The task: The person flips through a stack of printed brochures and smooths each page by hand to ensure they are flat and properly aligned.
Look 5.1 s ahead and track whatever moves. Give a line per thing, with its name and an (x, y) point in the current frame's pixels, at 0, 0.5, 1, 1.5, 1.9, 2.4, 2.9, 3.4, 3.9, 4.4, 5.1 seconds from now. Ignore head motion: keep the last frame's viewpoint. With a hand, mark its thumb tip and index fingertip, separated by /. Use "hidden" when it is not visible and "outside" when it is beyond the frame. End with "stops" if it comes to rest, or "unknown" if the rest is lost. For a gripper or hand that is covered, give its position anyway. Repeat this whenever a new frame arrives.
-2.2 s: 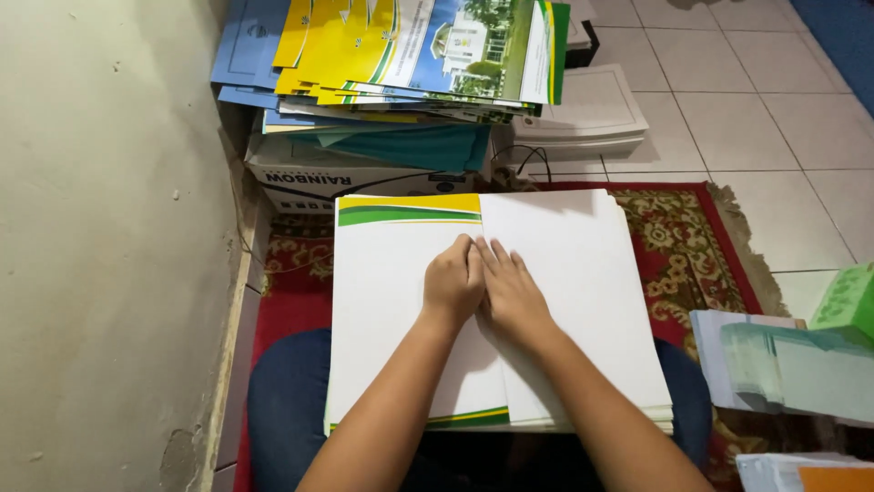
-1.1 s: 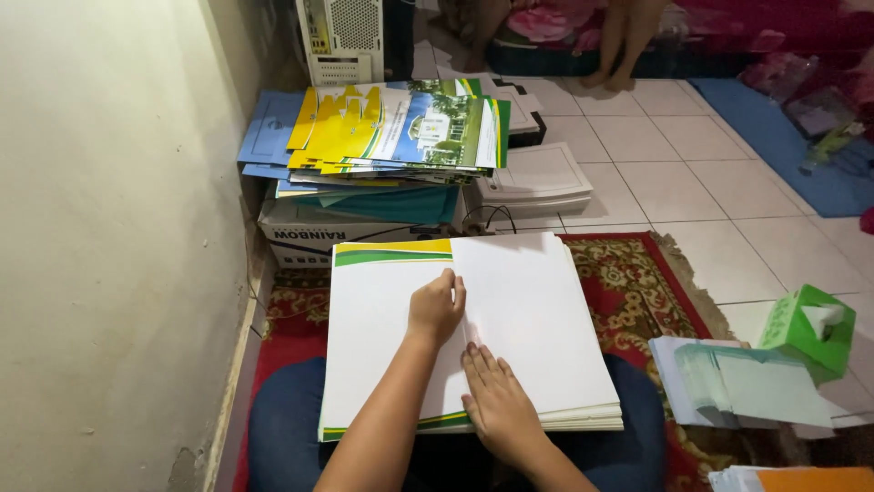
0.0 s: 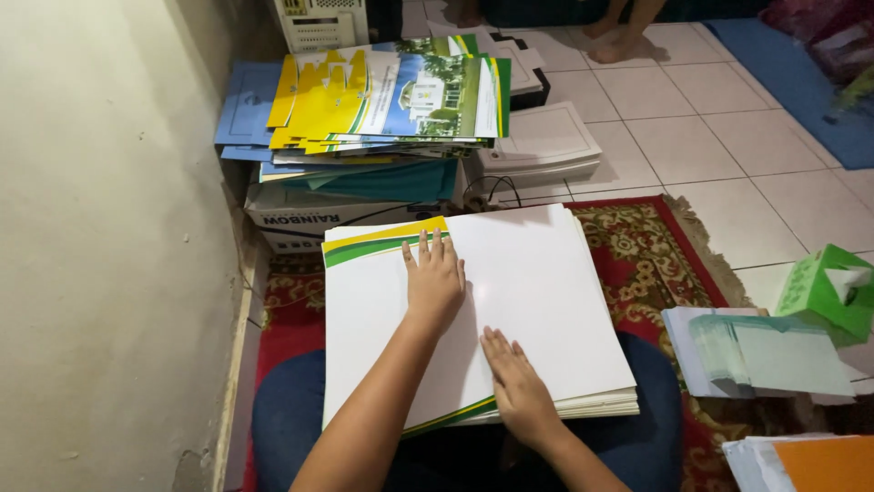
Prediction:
left hand: (462, 261)/(448, 238) (453, 268)/(446, 243) (454, 264)/(446, 239) (464, 253)/(441, 236) (464, 256)/(437, 239) (461, 251)/(436, 233) (463, 258)/(439, 236) (456, 252)/(437, 227) (455, 253)/(436, 231) stops
right hand: (499, 379)/(482, 333) (468, 351)/(466, 312) (460, 322)/(461, 287) (439, 268)/(436, 232) (465, 343)/(468, 308) (443, 264)/(434, 225) (457, 275)/(453, 239) (475, 351)/(474, 308) (476, 355)/(472, 313) (447, 280)/(444, 239) (458, 295)/(453, 261)

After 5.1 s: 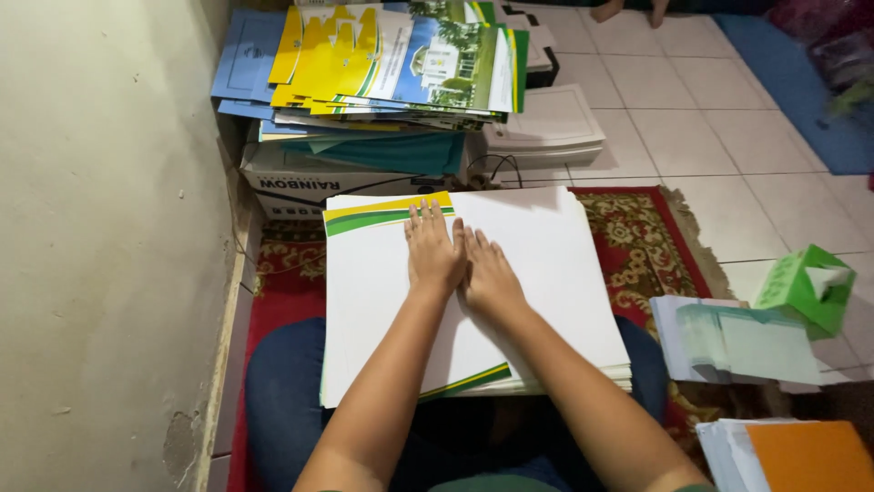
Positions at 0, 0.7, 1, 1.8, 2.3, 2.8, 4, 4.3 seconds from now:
left hand: (462, 222)/(435, 202) (462, 234)/(450, 206) (462, 217)/(444, 194) (452, 215)/(432, 195) (449, 222)/(429, 201) (473, 253)/(456, 225) (451, 226)/(428, 200) (453, 227)/(430, 201)
right hand: (462, 268)/(459, 233) (473, 334)/(477, 291) (476, 342)/(481, 297) (444, 217)/(442, 183) (465, 285)/(466, 249) (479, 327)/(483, 285) (446, 226)/(445, 192) (450, 244)/(449, 209)

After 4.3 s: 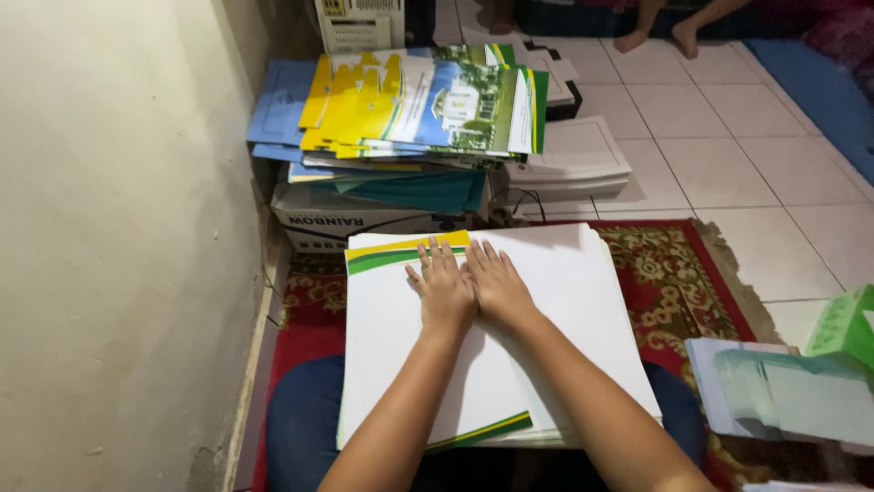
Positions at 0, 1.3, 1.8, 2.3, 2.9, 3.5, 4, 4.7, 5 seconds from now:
yellow-green printed brochure folder: (429, 339) (421, 328) (425, 345) (421, 326) (420, 326) (422, 330) (423, 332) (428, 328) (558, 130)
left hand: (469, 268)/(445, 242) (468, 269)/(458, 239) (459, 264)/(433, 241) (501, 277)/(491, 247) (496, 267)/(477, 235) (487, 291)/(478, 261) (482, 293)/(478, 256) (487, 293)/(492, 259) (489, 315)/(477, 272)
right hand: (465, 285)/(465, 249) (501, 381)/(503, 336) (458, 257)/(466, 227) (495, 366)/(503, 321) (494, 364)/(502, 318) (492, 377)/(500, 334) (507, 369)/(521, 328) (507, 344)/(499, 343) (611, 163)/(597, 162)

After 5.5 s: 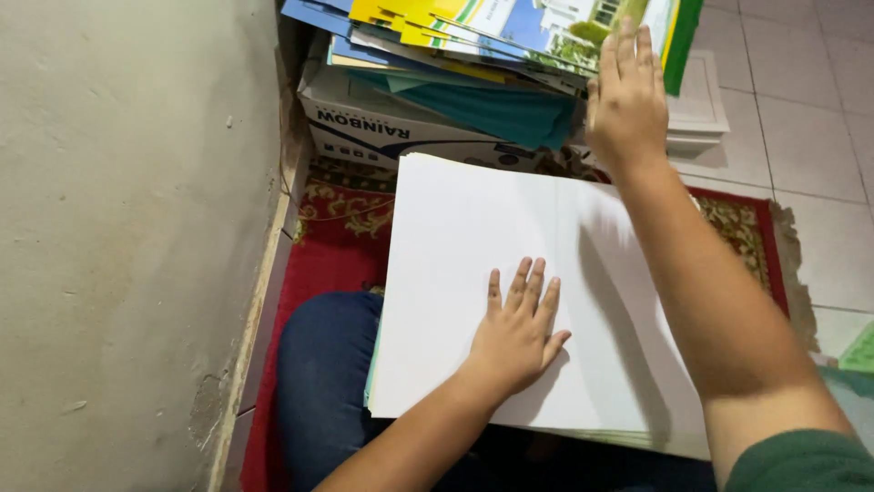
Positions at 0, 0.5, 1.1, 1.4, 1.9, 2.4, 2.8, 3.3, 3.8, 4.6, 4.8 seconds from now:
yellow-green printed brochure folder: (526, 14) (543, 6) stops
yellow-green printed brochure folder: (549, 303) (549, 303) (549, 303) (550, 317) (496, 287) (471, 300) (483, 311) (474, 305) (471, 309) (474, 308) (466, 307)
left hand: (565, 332)/(554, 280) (557, 340)/(547, 291) (571, 332)/(560, 282) (565, 334)/(552, 287) (539, 299)/(538, 252) (395, 276)/(397, 262) (422, 311)/(400, 246) (570, 257)/(568, 219) (572, 255)/(563, 212) (561, 244)/(555, 204) (555, 247)/(557, 213)
right hand: (595, 81)/(609, 36) (713, 383)/(708, 378) (684, 384)/(703, 369) (747, 413)/(739, 381) (672, 376)/(667, 320) (617, 351)/(610, 317) (577, 353)/(590, 310) (567, 356)/(571, 308) (563, 337)/(561, 293) (554, 313)/(563, 265) (555, 369)/(568, 322)

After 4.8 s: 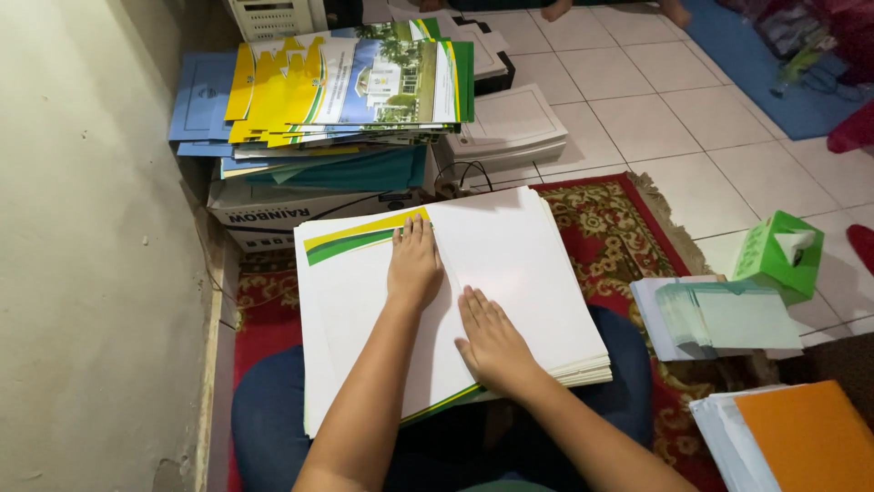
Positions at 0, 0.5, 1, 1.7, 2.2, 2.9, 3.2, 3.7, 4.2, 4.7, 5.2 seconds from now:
left hand: (433, 246)/(427, 221) (424, 235)/(406, 208) (426, 234)/(409, 209) (437, 238)/(425, 210) (421, 224)/(405, 200) (424, 226)/(408, 201) (431, 235)/(419, 210) outside/(494, 475) (511, 411)/(508, 406) (438, 247)/(428, 222) (437, 250)/(429, 224)
right hand: (457, 338)/(461, 300) (425, 265)/(425, 227) (428, 274)/(425, 232) (458, 341)/(458, 298) (441, 309)/(441, 275) (435, 297)/(436, 258) (458, 350)/(459, 307) stops

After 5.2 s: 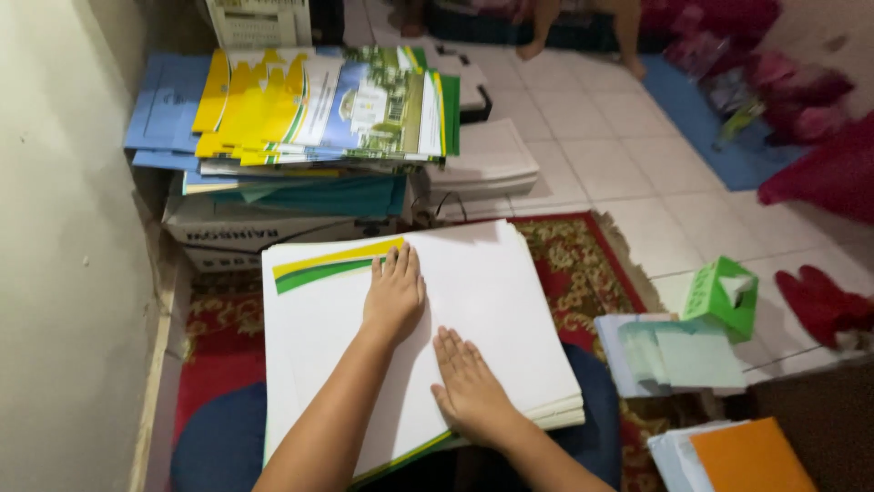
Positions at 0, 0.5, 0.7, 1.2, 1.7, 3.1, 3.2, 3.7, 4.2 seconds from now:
left hand: (420, 278)/(411, 250) (418, 274)/(407, 247) (420, 273)/(407, 246) (420, 271)/(406, 249) (416, 274)/(404, 247) (420, 270)/(407, 242) (419, 269)/(406, 241) (409, 261)/(394, 232) (393, 249)/(382, 227)
right hand: (437, 385)/(439, 339) (404, 305)/(404, 260) (406, 278)/(398, 243) (413, 302)/(412, 262) (449, 400)/(451, 351) (445, 396)/(446, 347) (445, 394)/(445, 344) (443, 387)/(446, 341) (386, 263)/(381, 229)

